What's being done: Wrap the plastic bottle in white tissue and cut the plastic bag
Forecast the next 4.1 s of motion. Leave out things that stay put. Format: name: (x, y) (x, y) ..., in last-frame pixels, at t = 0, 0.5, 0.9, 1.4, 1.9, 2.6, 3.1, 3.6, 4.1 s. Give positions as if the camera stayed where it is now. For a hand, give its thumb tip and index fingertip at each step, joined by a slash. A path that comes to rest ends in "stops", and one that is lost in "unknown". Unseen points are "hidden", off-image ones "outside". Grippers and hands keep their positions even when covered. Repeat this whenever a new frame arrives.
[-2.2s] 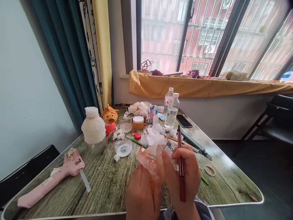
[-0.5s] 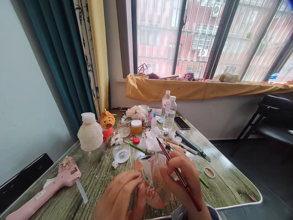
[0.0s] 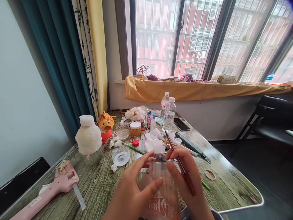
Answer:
clear plastic bottle piece with orange label: (158, 188) (154, 183) (153, 180) stops
dark red marker pen: (180, 163) (171, 177) (169, 179) (166, 175) (165, 174) (165, 175) (165, 175) (164, 175) (166, 178)
left hand: (159, 177)/(153, 152) (151, 171)/(148, 156) (151, 172)/(146, 156) (152, 173)/(147, 154) (151, 173)/(148, 155) (151, 173)/(147, 156) (151, 173)/(147, 156) (151, 170)/(147, 155) (151, 171)/(148, 156)
right hand: (169, 162)/(171, 162) (174, 180)/(164, 178) (166, 171)/(162, 178) (164, 166)/(160, 173) (162, 168)/(157, 172) (163, 169)/(158, 177) (165, 169)/(160, 176) (166, 168)/(161, 180) (169, 172)/(162, 181)

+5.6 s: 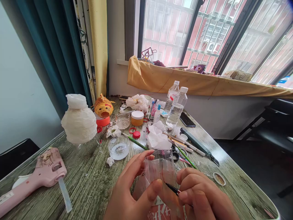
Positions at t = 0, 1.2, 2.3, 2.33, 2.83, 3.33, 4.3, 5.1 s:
dark red marker pen: (185, 198) (185, 203) (188, 199) (189, 196) (190, 192) stops
left hand: (158, 178)/(152, 153) (154, 175)/(148, 152) (154, 175)/(147, 152) (155, 175)/(147, 152) (160, 181)/(153, 157) stops
right hand: (190, 186)/(188, 207) (188, 188)/(188, 215) (194, 184)/(189, 208) (194, 184)/(188, 205) (193, 187)/(180, 192) (192, 183)/(180, 191) (195, 189)/(181, 192) (203, 193)/(184, 198)

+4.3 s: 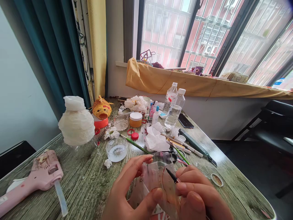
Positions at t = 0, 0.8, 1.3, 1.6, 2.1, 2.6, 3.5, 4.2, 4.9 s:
dark red marker pen: (185, 193) (187, 193) (185, 195) (186, 198) (184, 197) (182, 199) (180, 204) (183, 205) (214, 180)
left hand: (158, 185)/(152, 159) (158, 185)/(151, 160) (157, 183)/(151, 159) (156, 182)/(150, 160) (151, 178)/(144, 156) (147, 176)/(141, 154) (145, 174)/(138, 153) (145, 174)/(138, 153) (149, 170)/(139, 155)
right hand: (191, 190)/(177, 193) (199, 194)/(180, 200) (206, 194)/(186, 200) (202, 190)/(186, 207) (195, 185)/(183, 204) (190, 185)/(181, 206) (183, 188)/(181, 212) (189, 190)/(186, 213) (201, 162)/(201, 155)

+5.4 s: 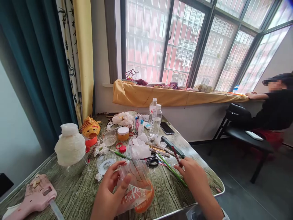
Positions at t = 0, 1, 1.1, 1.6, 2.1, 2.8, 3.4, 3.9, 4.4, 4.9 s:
clear plastic bottle piece with orange label: (136, 186) (134, 186) (134, 186) (135, 193) (136, 193) (135, 192) (124, 190) (128, 195) (134, 186) (134, 171)
dark red marker pen: (178, 159) (175, 169) (175, 169) (175, 169) (175, 169) (175, 169) (175, 169) (175, 169) hidden hidden
black-handled scissors: (150, 160) (150, 160) (150, 160) (150, 160) (154, 156) (158, 151) (188, 208) (183, 209) (177, 210) (158, 169)
left hand: (128, 170)/(124, 164) (128, 169)/(122, 163) (127, 169)/(122, 163) (128, 172)/(126, 164) (128, 175)/(126, 166) (126, 175)/(124, 165) (129, 191)/(116, 205) (126, 203)/(111, 183) (133, 187)/(129, 167) (121, 188)/(117, 170)
right hand: (176, 165)/(180, 169) (189, 152)/(193, 162) (186, 148)/(191, 157) (168, 148)/(173, 154) unknown

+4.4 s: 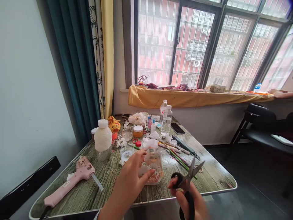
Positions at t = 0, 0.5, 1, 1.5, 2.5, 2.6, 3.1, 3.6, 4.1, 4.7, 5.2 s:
clear plastic bottle piece with orange label: (152, 167) (151, 156) (150, 165) (152, 174) stops
black-handled scissors: (187, 184) (171, 154) (181, 157) (205, 187) (193, 184) (192, 186) (191, 187) (191, 188) (190, 185) stops
left hand: (150, 167)/(147, 153) (141, 168)/(138, 154) (147, 177)/(135, 159) (146, 190)/(141, 165) (144, 190)/(140, 166) stops
right hand: (174, 189)/(171, 183) (164, 160)/(164, 152) (175, 156)/(169, 162) (208, 210)/(200, 187) (200, 208)/(203, 183) (201, 209)/(203, 184) (200, 214)/(202, 186) (201, 213)/(200, 188) (199, 209)/(201, 186) stops

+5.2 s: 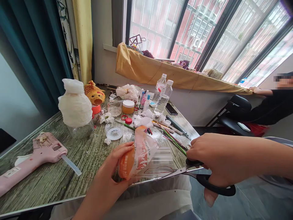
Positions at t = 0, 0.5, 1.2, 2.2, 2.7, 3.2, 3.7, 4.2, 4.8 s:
black-handled scissors: (195, 172) (195, 173) (194, 171) (192, 171) (190, 170) (186, 169) (183, 170) (181, 168) (177, 164)
right hand: (203, 198)/(201, 171) (205, 209)/(206, 172) (205, 200)/(210, 172) (199, 199)/(206, 175) (196, 186)/(204, 174) (192, 195)/(201, 172) (190, 189)/(198, 172) (188, 191)/(196, 172) (184, 189)/(192, 166)

